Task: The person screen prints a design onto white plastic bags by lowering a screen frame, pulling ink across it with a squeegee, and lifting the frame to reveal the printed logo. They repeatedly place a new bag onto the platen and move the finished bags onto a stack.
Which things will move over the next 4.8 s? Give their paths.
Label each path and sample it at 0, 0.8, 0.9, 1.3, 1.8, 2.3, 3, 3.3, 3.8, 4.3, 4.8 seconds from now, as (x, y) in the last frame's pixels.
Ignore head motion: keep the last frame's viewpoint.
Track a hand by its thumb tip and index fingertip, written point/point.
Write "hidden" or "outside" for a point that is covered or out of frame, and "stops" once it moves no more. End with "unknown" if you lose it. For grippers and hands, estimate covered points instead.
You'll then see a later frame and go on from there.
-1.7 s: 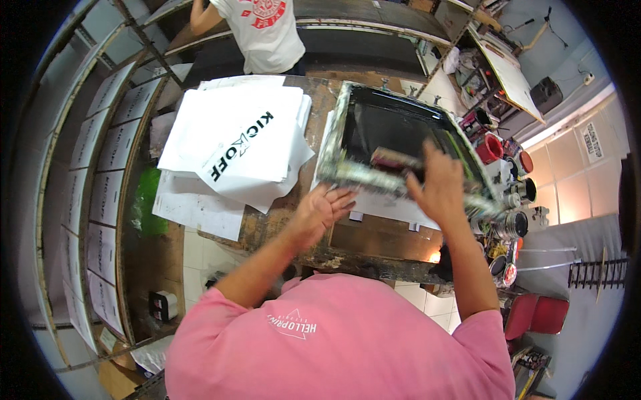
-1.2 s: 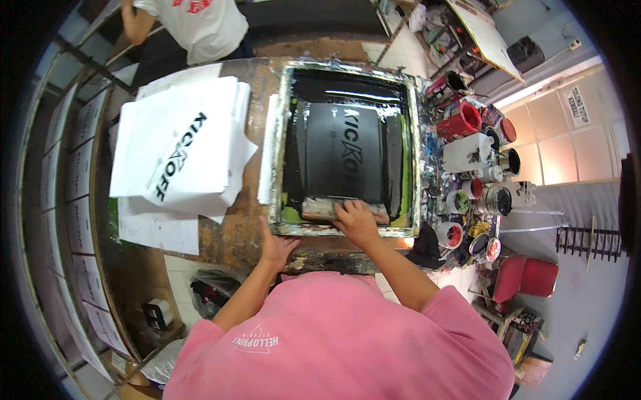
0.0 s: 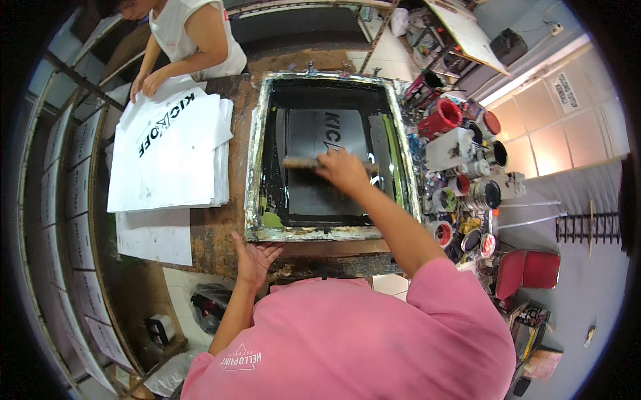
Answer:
ink-stained screen printing frame: (330, 158) (338, 122) (336, 117) (329, 104) (338, 116) (321, 140) (327, 160) (327, 160) (327, 160) (334, 153) (337, 138)
wooden squeegee: (330, 166) (322, 108) (321, 104) (318, 75) (328, 97) (332, 166) (326, 159) (324, 114) (328, 130) (332, 200) (324, 127)
white plastic KICKOFF bag: hidden (324, 173) (324, 174) (333, 166) (203, 158) (186, 156) (186, 156) (186, 156) (186, 156) (186, 156) hidden
white plastic KICKOFF bag: hidden hidden hidden (311, 197) (311, 197) (311, 197) hidden hidden hidden hidden (323, 181)
left hand: (231, 232)/(266, 228) (293, 215)/(266, 190) (297, 217)/(269, 193) (283, 171)/(267, 149) (149, 189)/(133, 167) (234, 217)/(256, 187) (247, 229)/(273, 234) (244, 233)/(271, 237) (236, 232)/(268, 233) (211, 225)/(254, 214) (297, 221)/(271, 196)
right hand: (318, 172)/(324, 159) (334, 114)/(352, 104) (336, 109)/(355, 97) (337, 82)/(352, 65) (344, 102)/(359, 87) (339, 183)/(345, 144) (320, 170)/(319, 154) (314, 118)/(319, 110) (316, 137)/(321, 128) (331, 209)/(343, 194) (339, 135)/(351, 115)

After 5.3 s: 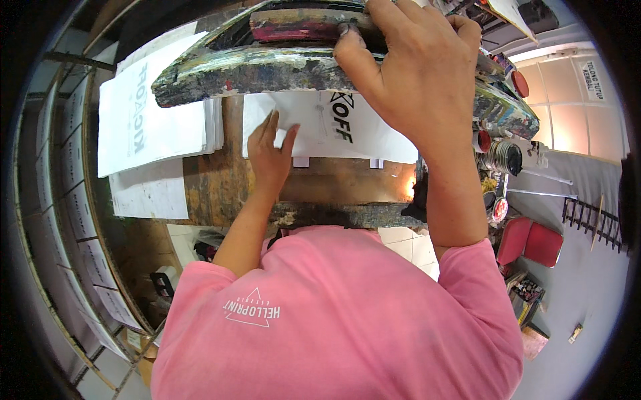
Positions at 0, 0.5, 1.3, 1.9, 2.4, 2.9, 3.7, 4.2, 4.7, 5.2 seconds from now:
ink-stained screen printing frame: (340, 60) (330, 52) (351, 48) (336, 95) (336, 93) (336, 93) (346, 74) (348, 67) (348, 65) (352, 57)
wooden squeegee: (330, 27) (347, 38) (362, 31) (340, 158) (332, 98) (328, 41) (341, 67) (335, 54) (334, 45) (344, 41)
white plastic KICKOFF bag: (330, 125) (231, 120) (169, 106) (169, 106) (169, 106) (169, 106) hidden hidden hidden hidden
white plastic KICKOFF bag: hidden (342, 138) (302, 132) hidden hidden hidden (317, 142) (323, 134) (329, 128) (285, 126)
left hand: (294, 129)/(275, 113) (155, 150)/(137, 132) (300, 170)/(284, 129) (222, 173)/(262, 165) (239, 175)/(268, 179) (235, 177)/(266, 180) (279, 143)/(252, 112) unknown
right hand: (348, 37)/(380, 25) (356, 48)/(381, 32) (359, 52)/(382, 34) (335, 174)/(336, 154) (323, 105)/(322, 88) (324, 48)/(330, 43) (336, 86)/(360, 69) (334, 65)/(371, 60) (333, 51)/(373, 44) (343, 54)/(377, 43)

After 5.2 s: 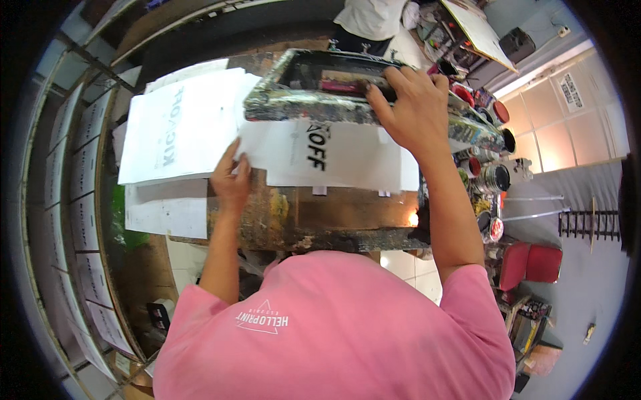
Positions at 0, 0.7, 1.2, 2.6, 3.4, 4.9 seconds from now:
ink-stained screen printing frame: (371, 95) (355, 100) (355, 99) (341, 130) (354, 129) (355, 137)
wooden squeegee: (363, 84) (383, 110) (383, 119) (360, 195) stops
white plastic KICKOFF bag: (316, 150) (203, 140) (193, 136) (193, 136) hidden hidden
left hand: (243, 156)/(236, 137) (153, 165)/(141, 146) (173, 156)/(153, 152) (293, 175)/(297, 177) (332, 176)/(329, 188) (349, 213)/(346, 184)
right hand: (370, 90)/(390, 83) (384, 119)/(394, 100) (385, 129)/(392, 108) (421, 218)/(420, 211) (402, 320)/(408, 317) outside

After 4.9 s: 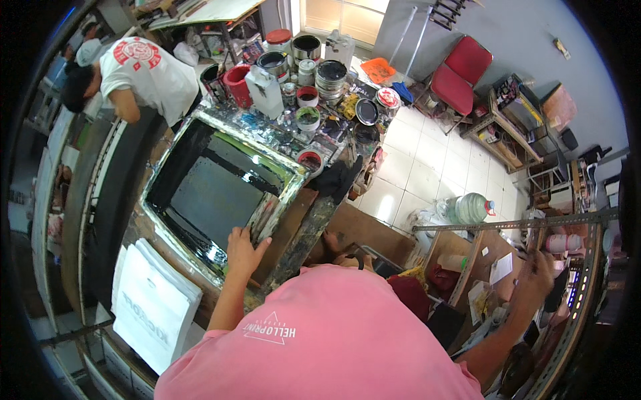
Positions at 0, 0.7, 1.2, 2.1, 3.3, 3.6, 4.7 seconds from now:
black-framed eyeglasses: (538, 250) (222, 285) hidden hidden hidden hidden hidden
small black ink scraper: hidden hidden hidden hidden (369, 140) (357, 134) (189, 187)
left hand: (269, 241)/(248, 227) (270, 245)/(251, 232) (270, 245)/(249, 231) (269, 241)/(250, 233) (261, 259)/(237, 254) (267, 258)/(242, 253) (263, 260)/(255, 252)
right hand: (532, 260)/(536, 255) (299, 260)/(273, 233) (320, 251)/(293, 228) (455, 196)/(471, 163) (372, 142)/(369, 135) (358, 135)/(355, 129) (191, 183)/(190, 184)

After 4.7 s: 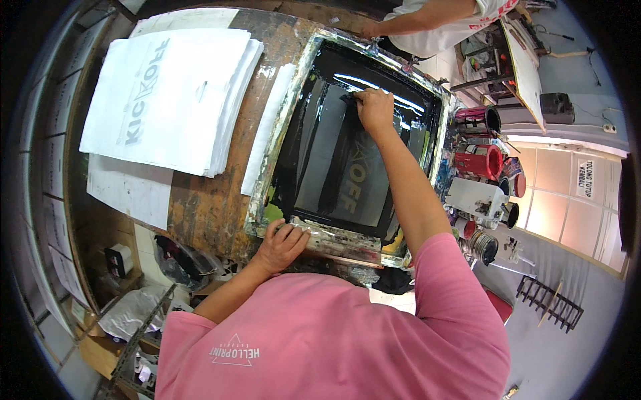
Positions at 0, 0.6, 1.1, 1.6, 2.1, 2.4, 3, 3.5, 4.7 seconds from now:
ink-stained screen printing frame: (353, 152) (353, 152) (353, 152) (353, 152) (353, 152) (353, 152) (358, 157) (371, 161) (365, 165)
small black ink scraper: (351, 99) (355, 105) (339, 159) (319, 198) (426, 248) (442, 287) hidden hidden hidden
black rag: (395, 281) (395, 281) (395, 281) (395, 281) (395, 281) (395, 281) (388, 268) (354, 254) hidden
left hand: (300, 243)/(306, 233) (299, 244)/(305, 234) (300, 245)/(305, 235) (293, 247)/(302, 229) (290, 233)/(294, 218) (288, 230)/(292, 213) (292, 236)/(300, 217) (299, 250)/(319, 222) (328, 270)/(322, 232)
right hand: (358, 103)/(355, 100) (359, 112)/(356, 108) (345, 167)/(341, 161) (329, 195)/(323, 194) (424, 256)/(429, 247) (440, 288)/(449, 285) (382, 276)/(388, 261) (355, 242)/(353, 230) (297, 194)/(290, 183)

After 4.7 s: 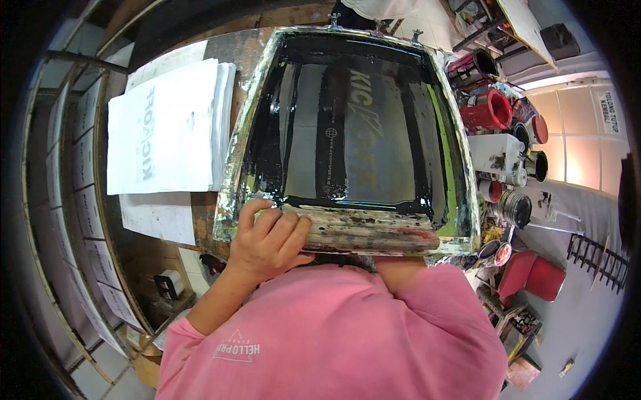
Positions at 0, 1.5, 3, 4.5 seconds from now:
ink-stained screen printing frame: (348, 145) (359, 135) (356, 143) (368, 138)
left hand: (319, 256)/(302, 219) (316, 256)/(291, 212) (306, 253)/(296, 211) (287, 228)/(278, 188)
right hand: (300, 189)/(293, 180) (302, 177)/(296, 167) (355, 193)/(345, 182) (444, 277)/(449, 264)

